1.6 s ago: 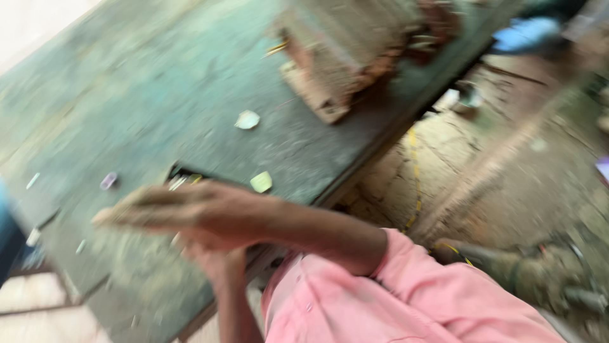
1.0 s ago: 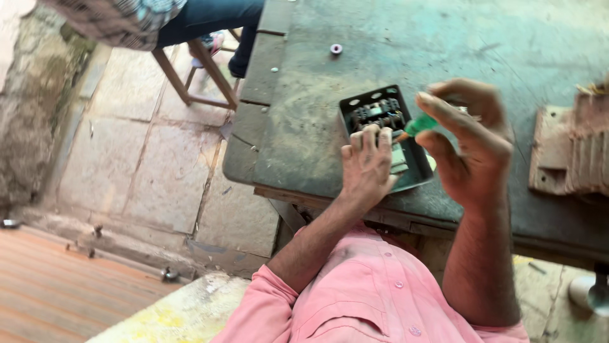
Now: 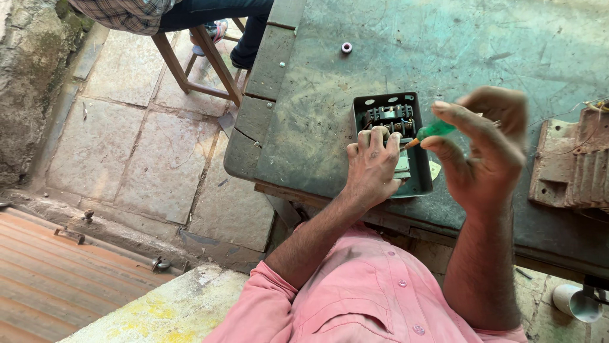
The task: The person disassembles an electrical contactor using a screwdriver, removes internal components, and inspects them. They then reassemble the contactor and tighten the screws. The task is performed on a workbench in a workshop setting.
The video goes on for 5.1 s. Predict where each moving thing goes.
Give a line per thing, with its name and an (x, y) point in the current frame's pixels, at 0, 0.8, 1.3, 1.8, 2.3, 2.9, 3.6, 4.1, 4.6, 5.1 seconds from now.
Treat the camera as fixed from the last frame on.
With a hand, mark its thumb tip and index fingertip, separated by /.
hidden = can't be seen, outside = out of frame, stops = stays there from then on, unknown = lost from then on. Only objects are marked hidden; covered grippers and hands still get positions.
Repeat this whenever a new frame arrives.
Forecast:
green-handled screwdriver: (419, 139) (421, 147) (420, 142) (425, 140) (539, 159) (459, 172) (467, 166) stops
dark metal box with contactor: (395, 145) (393, 143) (391, 143) (388, 145) (394, 132) stops
metal armature bracket with black contact bar: (400, 162) (395, 161) (395, 160) (389, 160) (389, 148) (416, 170) (428, 171) (413, 169) stops
left hand: (399, 181)/(396, 134) (384, 179)/(391, 133) (387, 176)/(389, 132) (385, 179)/(382, 134) (394, 179)/(395, 116) (420, 204)/(423, 142) (428, 200)/(416, 151) (406, 171)/(409, 146) (405, 172)/(408, 155) (402, 171)/(405, 153)
right hand: (424, 134)/(437, 105) (437, 142)/(440, 121) (411, 149)/(436, 108) (426, 133)/(446, 107) (533, 183)/outside (455, 200)/(464, 197) (451, 199)/(457, 176) (433, 201)/(445, 177) (427, 197)/(442, 174) (424, 196)/(442, 173)

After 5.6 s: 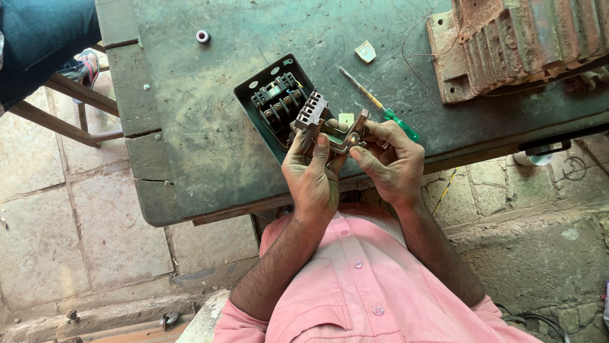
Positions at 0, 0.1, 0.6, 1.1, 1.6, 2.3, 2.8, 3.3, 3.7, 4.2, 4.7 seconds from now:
metal armature bracket with black contact bar: (331, 129) (339, 129) (355, 129) (373, 125) (343, 148) (313, 159) (315, 163) (318, 163) (327, 175) (347, 184) (351, 182)
left hand: (322, 138)/(318, 121) (328, 135)/(326, 116) (344, 141)/(340, 117) (229, 159)/(231, 143) (270, 165)/(252, 119) (318, 156)/(287, 124) (325, 161)/(293, 127) (328, 166)/(297, 129) (331, 178)/(303, 159) (350, 200)/(340, 191) (353, 198)/(353, 187)
right hand: (356, 151)/(362, 124) (363, 148)/(368, 125) (395, 131)/(382, 127) (412, 127)/(398, 126) (378, 142)/(372, 128) (352, 171)/(349, 137) (350, 180)/(342, 147) (365, 159)/(360, 132) (366, 180)/(353, 143) (367, 193)/(361, 144) (363, 190)/(371, 153)

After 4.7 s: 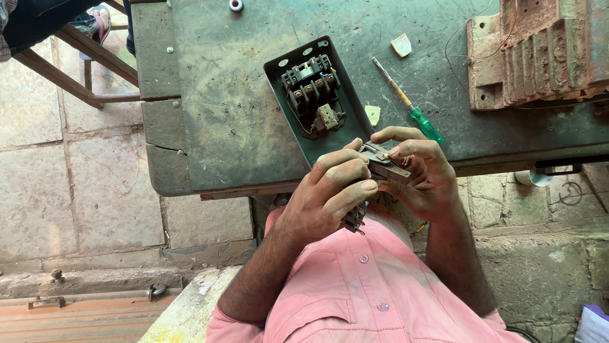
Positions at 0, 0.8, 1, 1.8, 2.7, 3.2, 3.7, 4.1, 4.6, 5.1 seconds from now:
metal armature bracket with black contact bar: (371, 176) (379, 176) (370, 178) (349, 174) (346, 174) (369, 169) (391, 180) (401, 184) (397, 184) (400, 193)
left hand: (370, 192)/(376, 181) (375, 195)/(385, 180) (366, 187)/(366, 168) (354, 193)/(324, 130) (353, 196)/(330, 134) (378, 203)/(339, 120) (393, 220)/(360, 128) (401, 222)/(360, 128) (369, 199)/(346, 129) (374, 203)/(372, 165)
right hand: (381, 186)/(396, 149) (380, 181)/(404, 147) (383, 187)/(399, 142) (372, 200)/(388, 156) (358, 200)/(382, 151) (381, 182)/(377, 143) (418, 197)/(385, 155) (412, 197)/(385, 181) (403, 202)/(410, 162) (403, 210)/(420, 169)

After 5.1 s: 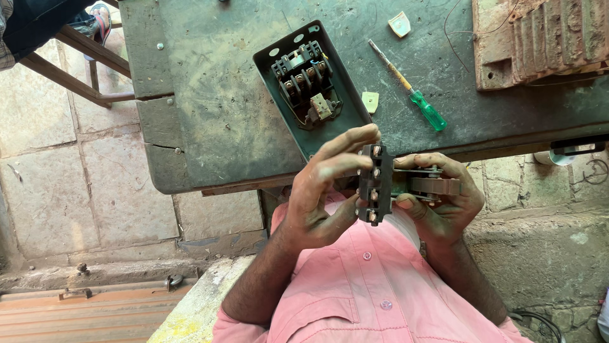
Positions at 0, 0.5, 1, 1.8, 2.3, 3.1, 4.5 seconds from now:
dark metal box with contactor: (312, 90) (312, 90) (312, 90) (312, 90) (312, 90) (312, 90) (290, 93)
metal armature bracket with black contact bar: (398, 184) (390, 193) (396, 183) (418, 174) (475, 188) (471, 178) (405, 125)
left hand: (371, 196)/(365, 157) (364, 204)/(346, 171) (360, 186)/(348, 142) (401, 188)/(395, 148) (425, 202)/(438, 162) (430, 191)/(436, 154) (296, 169)/(291, 155)
right hand: (402, 200)/(421, 158) (399, 211)/(417, 165) (399, 199)/(436, 166) (400, 198)/(444, 178) (427, 202)/(464, 188) (428, 200)/(456, 183) (396, 158)/(418, 147)

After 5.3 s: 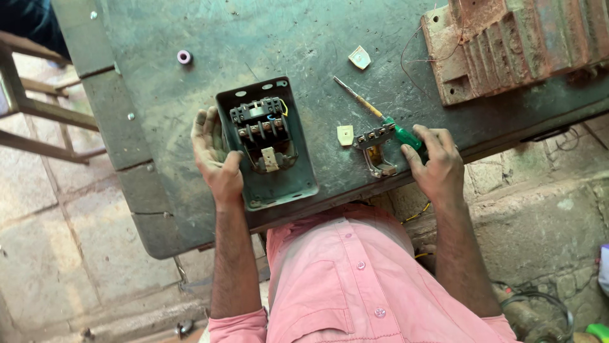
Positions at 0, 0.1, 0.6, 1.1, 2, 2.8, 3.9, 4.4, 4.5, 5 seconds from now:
green-handled screwdriver: (379, 115) (385, 111) (449, 112) (328, 141) (314, 146) (273, 113) (277, 117) (194, 152) (186, 150) (197, 145)
dark metal box with contactor: (267, 144) (267, 144) (269, 144) (278, 142) (279, 142) (284, 141) (276, 143) (264, 145) (261, 143) (256, 142)
left hand: (236, 151)/(201, 106) (234, 154)/(196, 111) (251, 169)/(197, 158) (301, 124)/(240, 77) (273, 116)/(269, 109) (278, 123)/(269, 115) (247, 140)/(226, 104) (237, 150)/(221, 117) (235, 153)/(223, 118) (239, 160)/(231, 125)
right hand: (405, 148)/(416, 130) (410, 142)/(422, 129) (494, 150)/(518, 131) (405, 163)/(427, 140) (393, 168)/(417, 142) (348, 111)/(358, 66) (391, 99)/(383, 57) (310, 142)/(302, 104) (305, 144)/(296, 108) (335, 163)/(308, 132)

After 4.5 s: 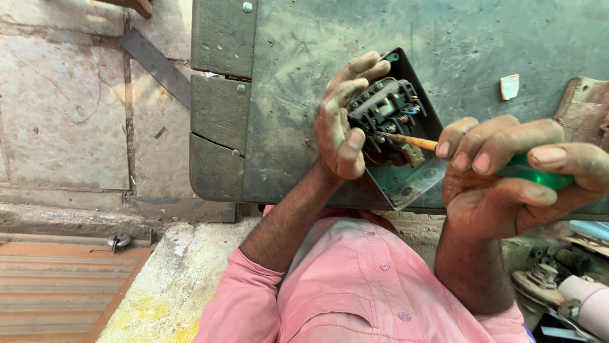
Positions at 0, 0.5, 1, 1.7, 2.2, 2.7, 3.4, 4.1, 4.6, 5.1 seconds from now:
green-handled screwdriver: (441, 148) (430, 148) (429, 151) (414, 140) (426, 146) (416, 160) (422, 138) (445, 136) (491, 158) (457, 127)
left hand: (358, 126)/(363, 80) (365, 139)/(375, 95) (366, 140)/(377, 95) (366, 135)/(374, 92) (412, 143)/(412, 77) (557, 248)/(532, 201) (335, 128)/(333, 100) (311, 134)/(306, 113) (309, 133)/(306, 114) (306, 131)/(304, 115)
right hand: (536, 195)/(548, 151) (541, 224)/(510, 170) (579, 197)/(506, 193) (525, 175)/(502, 183) (534, 163)/(497, 175) (521, 160)/(491, 169) (523, 154)/(503, 164) (566, 145)/(509, 156) outside/(571, 191) (587, 131)/(528, 140)

